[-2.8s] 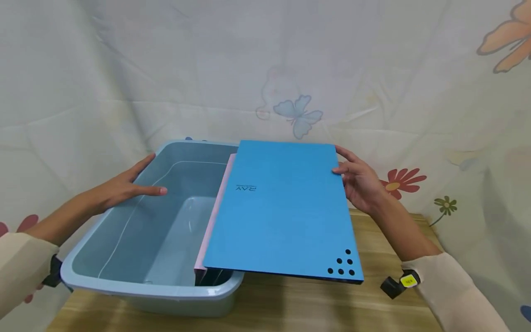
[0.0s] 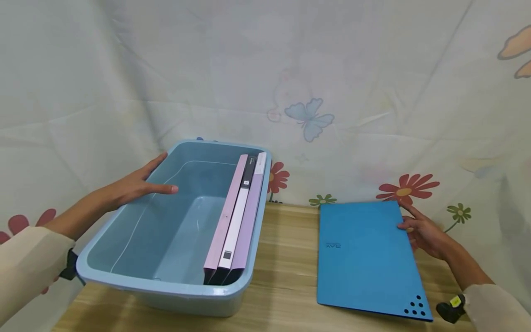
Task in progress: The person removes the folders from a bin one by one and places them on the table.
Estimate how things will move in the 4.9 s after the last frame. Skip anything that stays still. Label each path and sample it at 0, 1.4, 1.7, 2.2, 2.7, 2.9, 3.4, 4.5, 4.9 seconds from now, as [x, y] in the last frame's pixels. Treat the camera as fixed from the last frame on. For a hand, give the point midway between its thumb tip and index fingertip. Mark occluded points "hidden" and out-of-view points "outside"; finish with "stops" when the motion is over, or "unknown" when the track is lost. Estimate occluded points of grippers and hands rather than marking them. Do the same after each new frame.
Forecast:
blue folder: [368, 254] [382, 260] [382, 260] [382, 260] [392, 261] [400, 261] [414, 264] stops
right hand: [391, 209] [397, 235] [364, 238] [353, 251] [363, 251] [371, 252] [384, 255] stops

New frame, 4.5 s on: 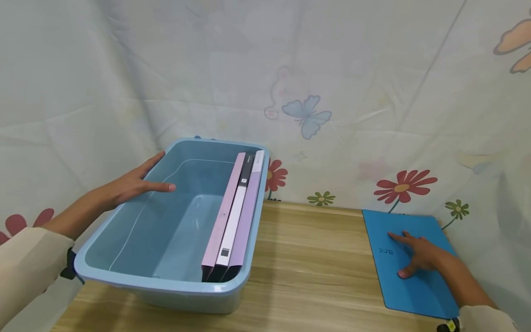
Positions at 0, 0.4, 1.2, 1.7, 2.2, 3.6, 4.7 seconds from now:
right hand: [385, 252] [385, 252] [386, 244] [379, 222] [362, 208] [326, 177] [298, 163]

